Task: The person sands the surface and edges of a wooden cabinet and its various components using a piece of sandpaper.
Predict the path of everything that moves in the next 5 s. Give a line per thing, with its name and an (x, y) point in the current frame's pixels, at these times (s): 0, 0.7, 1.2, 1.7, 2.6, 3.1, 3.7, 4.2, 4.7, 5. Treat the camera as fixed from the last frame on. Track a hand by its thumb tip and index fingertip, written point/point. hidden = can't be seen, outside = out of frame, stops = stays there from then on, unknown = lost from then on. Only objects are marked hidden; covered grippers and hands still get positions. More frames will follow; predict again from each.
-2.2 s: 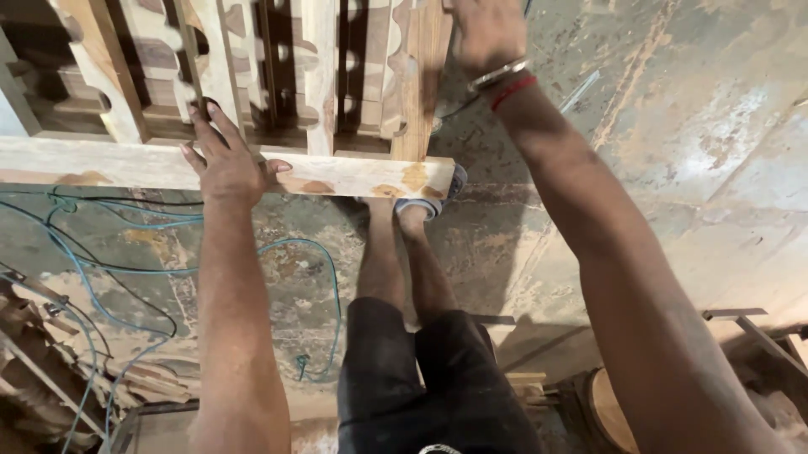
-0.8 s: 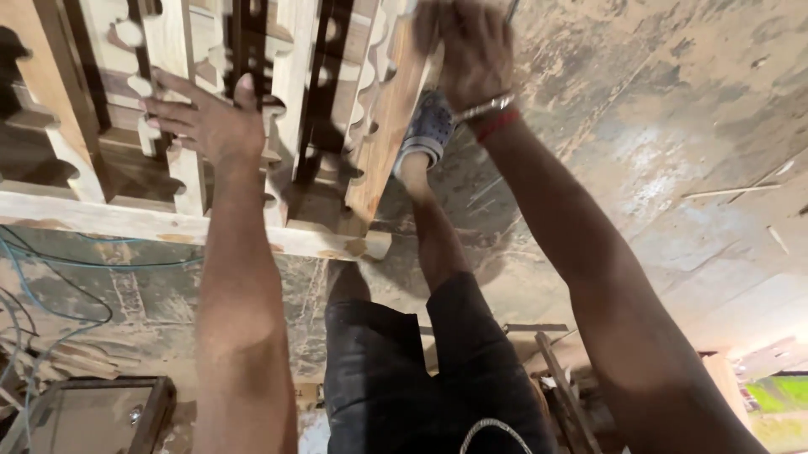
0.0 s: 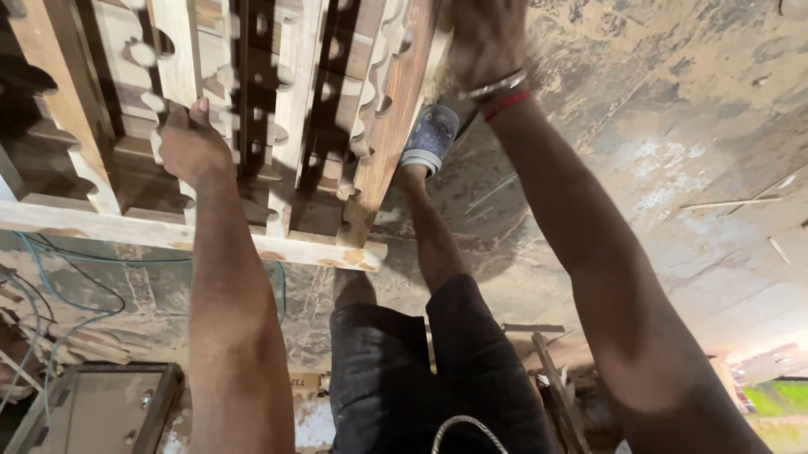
left hand: (201, 100)/(188, 114) (200, 106)/(194, 124) (200, 101)/(197, 126) (205, 106)/(193, 121) (402, 136)/(351, 184) (397, 133)/(354, 174) (402, 135)/(367, 177) (402, 134)/(369, 175) (399, 130)/(357, 172) (402, 129)/(356, 177)
right hand: (463, 15)/(445, 2) (465, 4)/outside outside (492, 14)/(466, 2) outside outside outside outside outside outside

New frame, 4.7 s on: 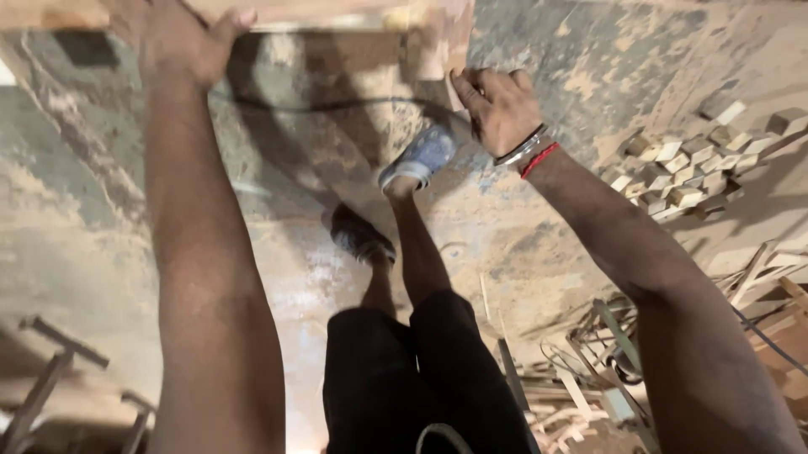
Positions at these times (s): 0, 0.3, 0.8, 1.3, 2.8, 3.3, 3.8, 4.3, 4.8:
small folded piece of sandpaper: (454, 91) (445, 100) (460, 9) (447, 5) hidden hidden outside outside outside
right hand: (470, 99)/(458, 70) (463, 100)/(451, 79) (495, 14)/outside (468, 16)/outside unknown

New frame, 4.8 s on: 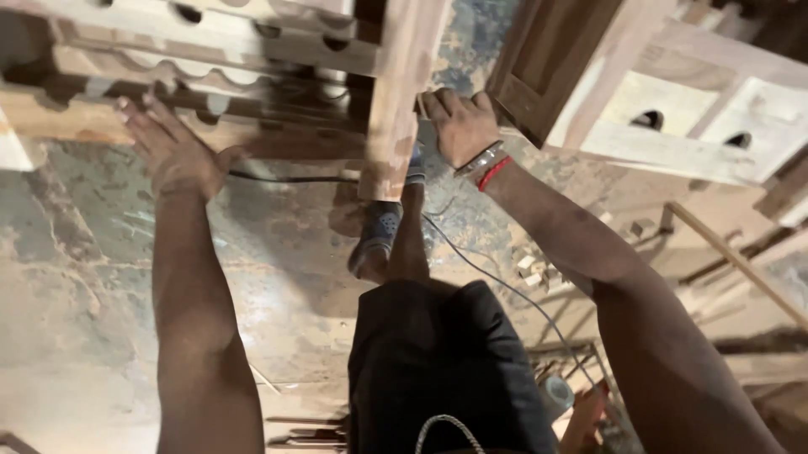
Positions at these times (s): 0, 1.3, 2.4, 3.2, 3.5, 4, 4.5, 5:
small folded piece of sandpaper: (423, 106) outside outside outside outside outside outside outside
left hand: (243, 147)/(142, 97) (247, 144)/(145, 105) (246, 133)/(143, 98) (231, 103)/(131, 99) outside outside outside outside
right hand: (442, 121)/(426, 95) outside outside outside outside outside outside outside

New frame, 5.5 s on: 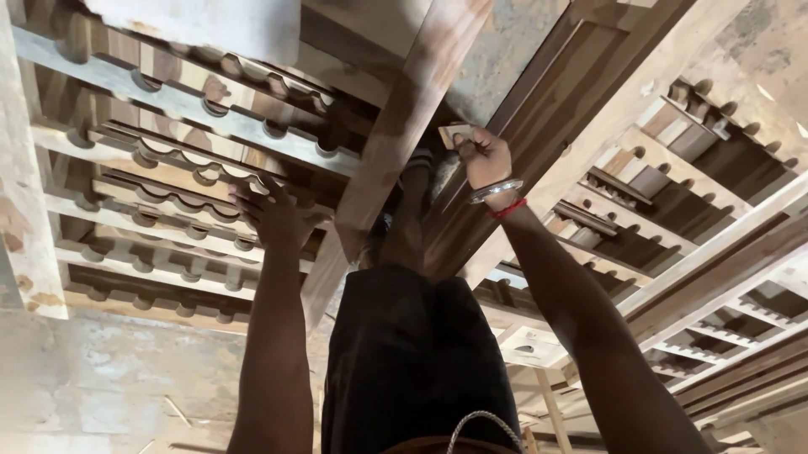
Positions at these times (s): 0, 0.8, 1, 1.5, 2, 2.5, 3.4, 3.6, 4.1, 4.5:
small folded piece of sandpaper: (454, 135) (473, 121) (470, 133) (439, 202) (429, 200) (527, 164) (515, 57) (516, 50) (542, 29) (530, 48)
left hand: (331, 215)/(256, 173) (331, 214)/(256, 174) (331, 217)/(263, 172) (334, 216)/(254, 177) (334, 213)/(261, 171) (331, 209)/(259, 172) (277, 23)/(241, 59) (386, 60)/(394, 51) (230, 19)/(191, 52) (385, 103)/(330, 83)
right hand: (460, 141)/(454, 135) (475, 125)/(467, 116) (471, 133)/(467, 124) (443, 206)/(441, 194) (431, 201)/(431, 190) (533, 169)/(534, 155) (523, 59)/(515, 44) (530, 49)/(521, 33) (546, 21)/(539, 2) (534, 48)/(520, 37)

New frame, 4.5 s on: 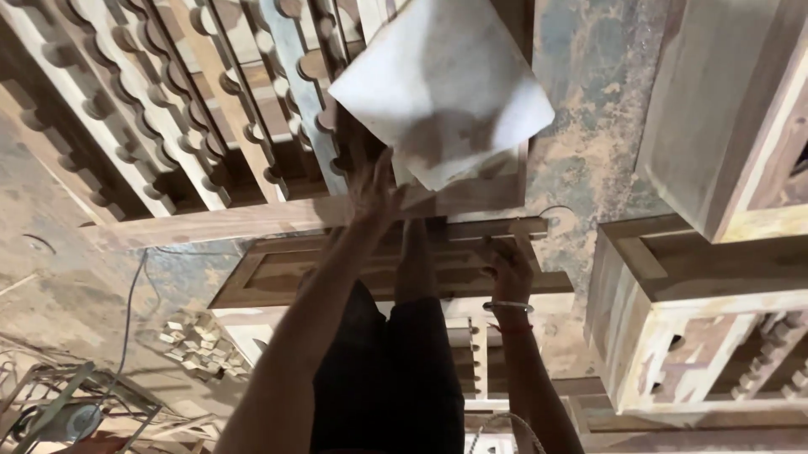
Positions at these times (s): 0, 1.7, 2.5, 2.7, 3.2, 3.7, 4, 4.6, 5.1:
small folded piece of sandpaper: (495, 252) (449, 153) (387, 319) (353, 342) (264, 381) (325, 377) (388, 384) (389, 380) (357, 387)
white square sheet: (442, 95) (504, 140) (444, 95) (450, 104) (494, 156) stops
left hand: (404, 187)/(391, 146) (440, 127)/(437, 99) (436, 133)/(467, 68) (429, 121)/(461, 51) (347, 265)/(379, 246) (448, 298)/(475, 280) (502, 300)/(525, 287) (491, 297)/(533, 276) (471, 297)/(506, 304)
right hand: (497, 256)/(496, 242) (455, 166)/(458, 150) (393, 331)/(388, 323) (358, 350)/(355, 343) (271, 387)/(270, 380) (324, 387)/(323, 381) (386, 394)/(386, 384) (384, 386)/(387, 381) (356, 388)/(361, 384)

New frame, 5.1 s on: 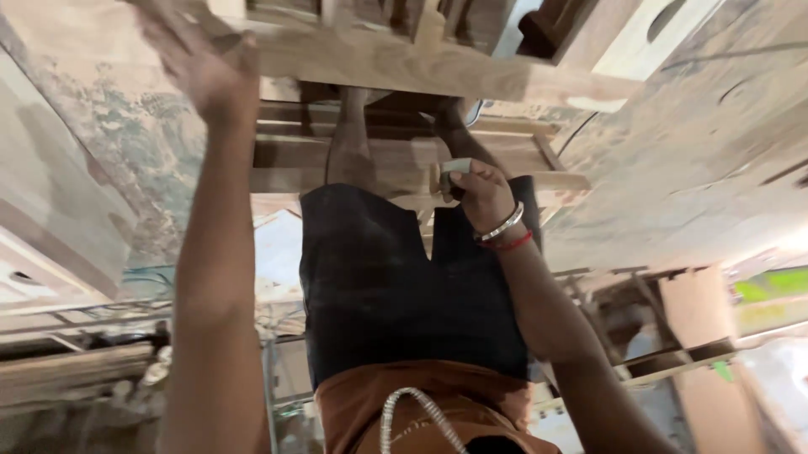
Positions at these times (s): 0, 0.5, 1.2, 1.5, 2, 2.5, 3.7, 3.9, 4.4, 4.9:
small folded piece of sandpaper: (451, 177) (525, 193) (455, 200) (498, 205) (470, 145) (481, 123) (456, 88) (473, 58) (512, 88) (587, 118)
left hand: (243, 48)/(160, 10) (399, 53)/outside (365, 51)/(348, 5) (384, 63)/(351, 5) (384, 73)/(351, 28) (373, 74)/(340, 27) (384, 77)/(372, 27) (397, 78)/(369, 64) (387, 62)/(368, 19) (495, 69)/(492, 9)
right hand: (454, 176)/(443, 175) (532, 191)/(526, 189) (462, 202)/(450, 197) (503, 208)/(492, 203) (477, 150)/(469, 147) (487, 128)/(480, 122) (462, 93)/(452, 80) (482, 64)/(479, 35) (519, 95)/(513, 78) (593, 120)/(589, 122)

